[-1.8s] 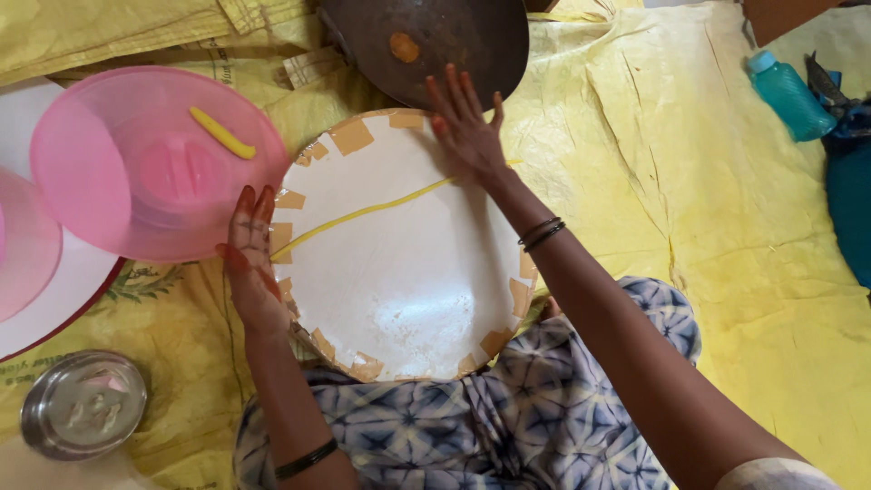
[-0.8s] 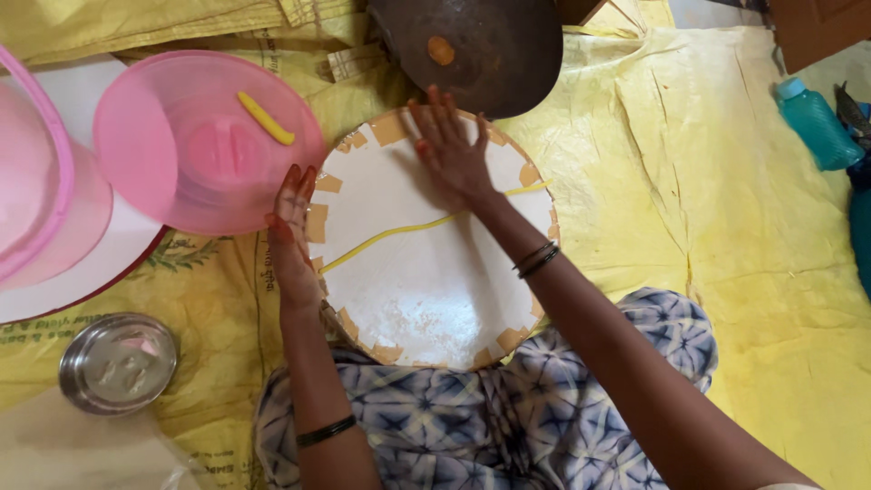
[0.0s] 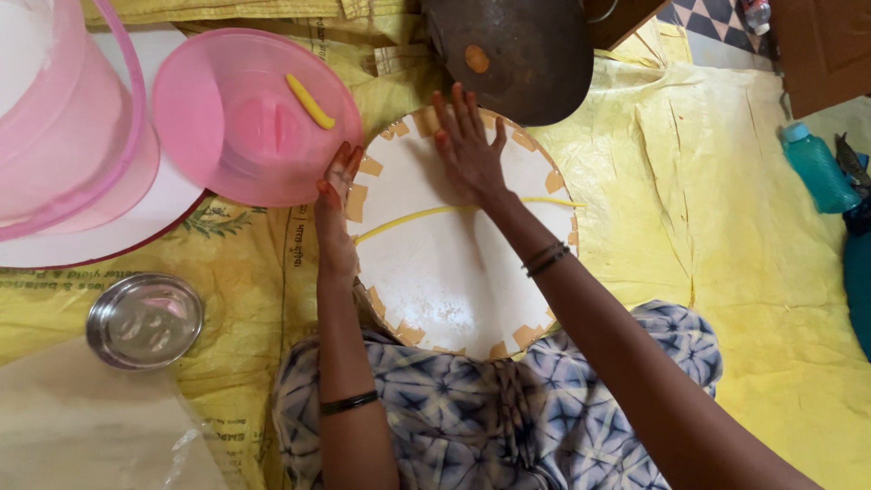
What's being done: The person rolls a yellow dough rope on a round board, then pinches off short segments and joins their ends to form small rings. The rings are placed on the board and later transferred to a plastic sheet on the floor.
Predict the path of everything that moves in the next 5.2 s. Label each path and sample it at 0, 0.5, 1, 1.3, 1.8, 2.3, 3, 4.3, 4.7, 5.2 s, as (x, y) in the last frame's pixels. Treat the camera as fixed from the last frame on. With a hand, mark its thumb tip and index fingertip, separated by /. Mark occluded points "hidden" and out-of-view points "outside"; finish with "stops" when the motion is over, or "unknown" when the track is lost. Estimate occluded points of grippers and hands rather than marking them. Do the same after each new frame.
long yellow dough rope: (465, 207) (468, 191) (466, 209) (464, 183) (465, 210) (468, 190) (470, 205) (460, 233) (457, 219) (451, 206)
left hand: (320, 183)/(344, 144) (318, 183)/(345, 145) (294, 185)/(323, 146) (290, 185)/(319, 150) (297, 180)/(328, 148) (287, 177)/(320, 144) (287, 182)/(316, 152) (275, 190)/(310, 158) (277, 190)/(310, 159) (306, 194)/(298, 172)
right hand: (435, 134)/(439, 93) (398, 132)/(402, 90) (380, 226)/(371, 179) (356, 149)/(360, 98) (382, 235)/(374, 191) (343, 155)/(344, 103) (355, 191)/(351, 145) (483, 192)/(482, 152) (480, 146)/(484, 110) (563, 207)/(574, 180)

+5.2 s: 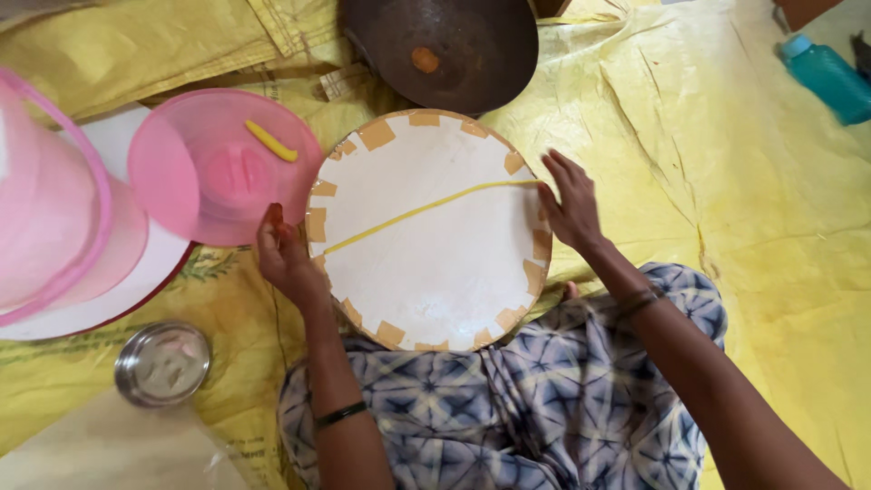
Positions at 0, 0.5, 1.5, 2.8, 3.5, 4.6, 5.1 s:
long yellow dough rope: (429, 206) (424, 193) (461, 185) (461, 182) (477, 183) (469, 183) (463, 184)
small yellow dough ring: hidden hidden hidden hidden hidden (439, 217) (420, 213)
left hand: (280, 225)/(272, 206) (338, 234)/(315, 206) (411, 230)/(410, 227) (434, 203)/(439, 206) (446, 228)/(449, 211) (443, 232)/(434, 225) (414, 212)/(416, 206)
right hand: (537, 183)/(544, 154) (545, 196)/(550, 178) (428, 244)/(415, 218) (442, 229)/(432, 224) (455, 227)/(440, 232) (451, 223)/(440, 217) (453, 215)/(440, 212)

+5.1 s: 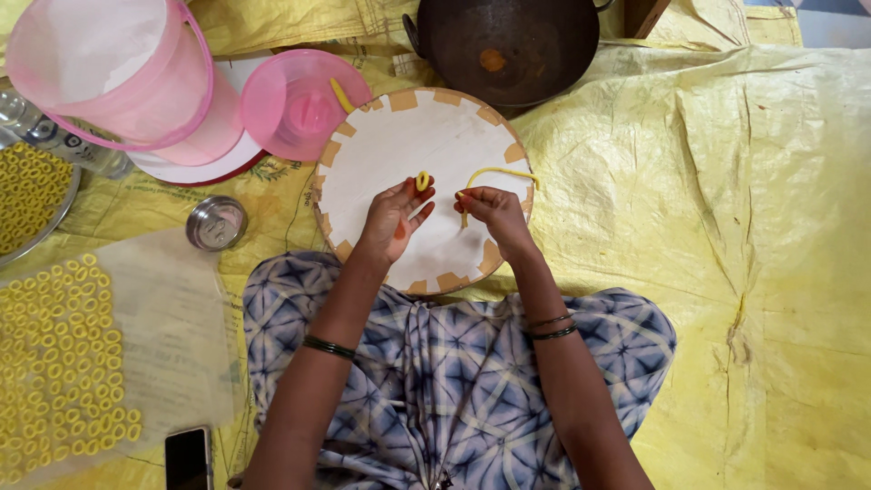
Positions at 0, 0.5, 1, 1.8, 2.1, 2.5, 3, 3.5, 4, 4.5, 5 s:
small yellow dough ring: (423, 181) (444, 222) (446, 226) (460, 194) (458, 191) (451, 190) (440, 184) (442, 185) (437, 182) (379, 161) (352, 160)
left hand: (417, 178)/(425, 175) (421, 197)/(419, 191) (435, 226)/(446, 224) (450, 198)/(457, 191) (455, 200)/(456, 189) (446, 194)/(450, 192) (430, 187)/(438, 187) (437, 189)/(440, 187) (429, 185)/(434, 183) (387, 166)/(378, 161) (391, 187)/(393, 172)
right hand: (461, 197)/(455, 193) (469, 190)/(465, 183) (485, 186)/(480, 174) (468, 195)/(462, 189) (465, 194)/(463, 188) (482, 186)/(473, 185) (480, 188)/(472, 186) (480, 188)/(472, 186) (480, 190)/(472, 188) (484, 193)/(476, 190) (535, 180)/(531, 174)

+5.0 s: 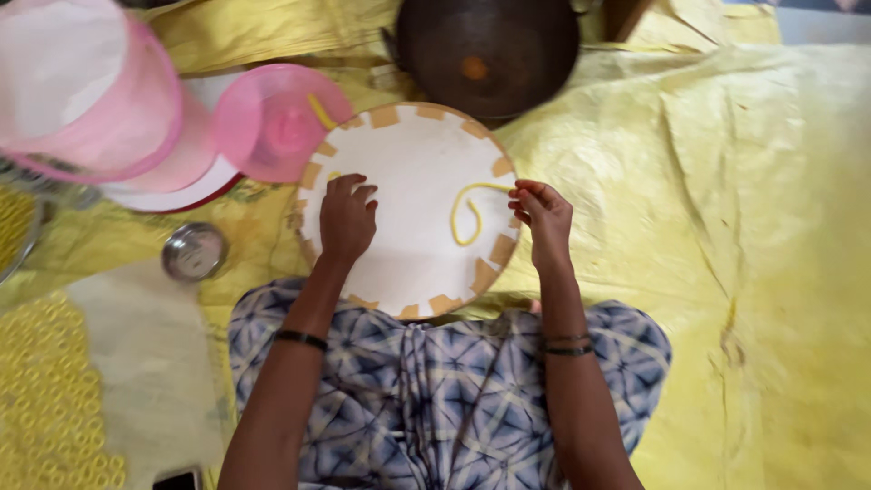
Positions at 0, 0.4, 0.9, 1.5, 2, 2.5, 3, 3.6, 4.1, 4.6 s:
long yellow dough rope: (459, 197) (469, 191) (480, 190) (508, 195) (484, 204) (479, 211) (468, 209) (489, 218) (486, 218) (475, 230)
small yellow dough ring: hidden hidden hidden hidden hidden hidden hidden hidden (448, 192) (431, 188)
left hand: (376, 203)/(376, 188) (469, 212)/(460, 206) (473, 218)/(468, 216) (474, 192)/(476, 189) (446, 209)/(445, 196) (440, 200)/(450, 199) (446, 182)/(454, 176) (450, 205)/(457, 194) (441, 201)/(438, 197) (423, 184)/(431, 184)
right hand: (522, 191)/(517, 184) (534, 212)/(531, 204) (511, 208)/(508, 199) (479, 204)/(476, 195) (460, 211)/(456, 206) (458, 216)/(457, 199) (450, 211)/(450, 200) (462, 212)/(453, 206) (459, 208)/(451, 204) (464, 202)/(455, 200)

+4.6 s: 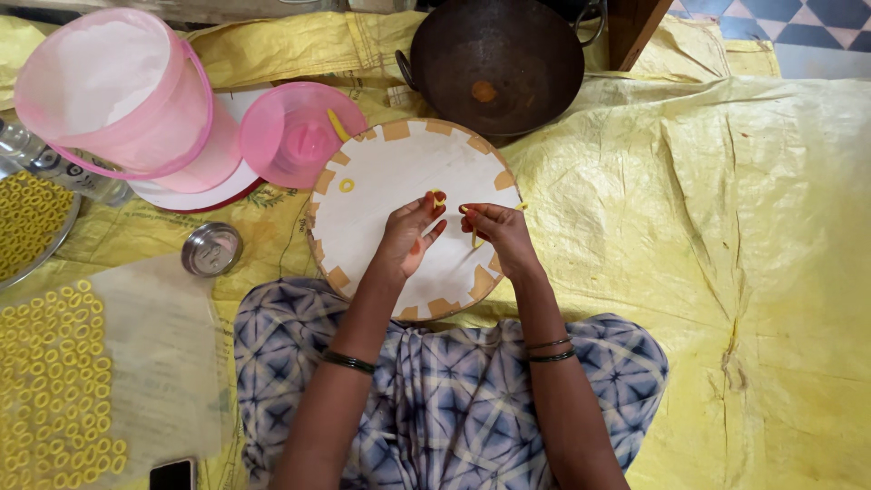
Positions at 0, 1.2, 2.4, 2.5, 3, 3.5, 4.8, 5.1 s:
small yellow dough ring: (438, 199) (431, 197) (433, 193) (433, 191) (428, 194) (431, 191) (336, 196) (336, 196)
left hand: (430, 195)/(438, 195) (423, 191)/(432, 193) (435, 210)/(438, 191) (434, 209)/(437, 191) (418, 193)/(427, 192) (432, 212)/(434, 189) (436, 234)/(442, 209) (453, 228)/(459, 224)
right hand: (469, 213)/(461, 212) (466, 216)/(458, 215) (467, 219)/(460, 216) (467, 218)/(460, 216) (466, 218)/(459, 216) (467, 219)/(460, 217) (457, 233)/(454, 213) (463, 228)/(460, 207)

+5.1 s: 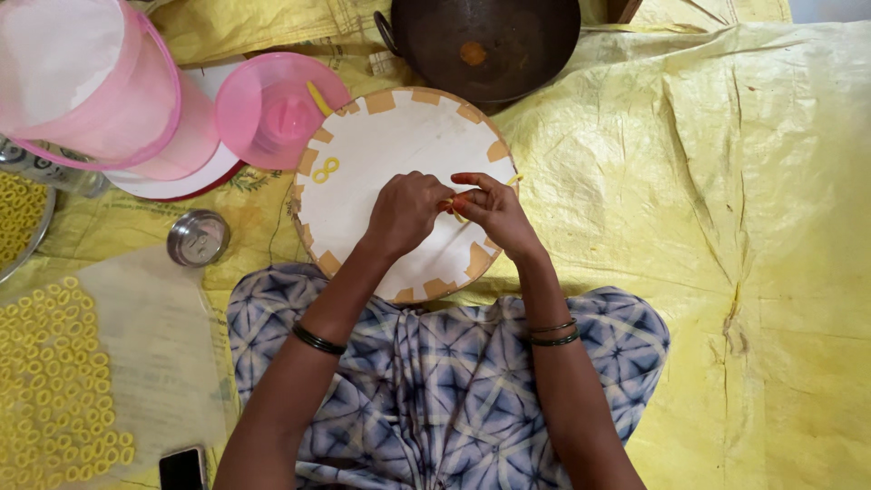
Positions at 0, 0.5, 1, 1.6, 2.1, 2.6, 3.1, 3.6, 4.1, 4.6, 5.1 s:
long yellow dough rope: (470, 211) (473, 192) (470, 200) (477, 204) (476, 209) (478, 220) stops
small yellow dough ring: hidden hidden hidden hidden (453, 194) (426, 184) (432, 183) (430, 177) (425, 176) (364, 186) (349, 191)
left hand: (446, 203)/(451, 198) (431, 201)/(428, 199) (430, 190)/(440, 187) (450, 186)/(457, 175) (443, 206)/(446, 198) (424, 189)/(430, 185) (421, 186)/(430, 185) (429, 190)/(434, 177) (419, 177)/(429, 178) (374, 189)/(363, 187) (347, 196)/(344, 189)
right hand: (456, 202)/(452, 181) (452, 198)/(455, 189) (452, 199)/(457, 188) (452, 203)/(451, 197) (453, 213)/(447, 211) (463, 195)/(456, 194) stops

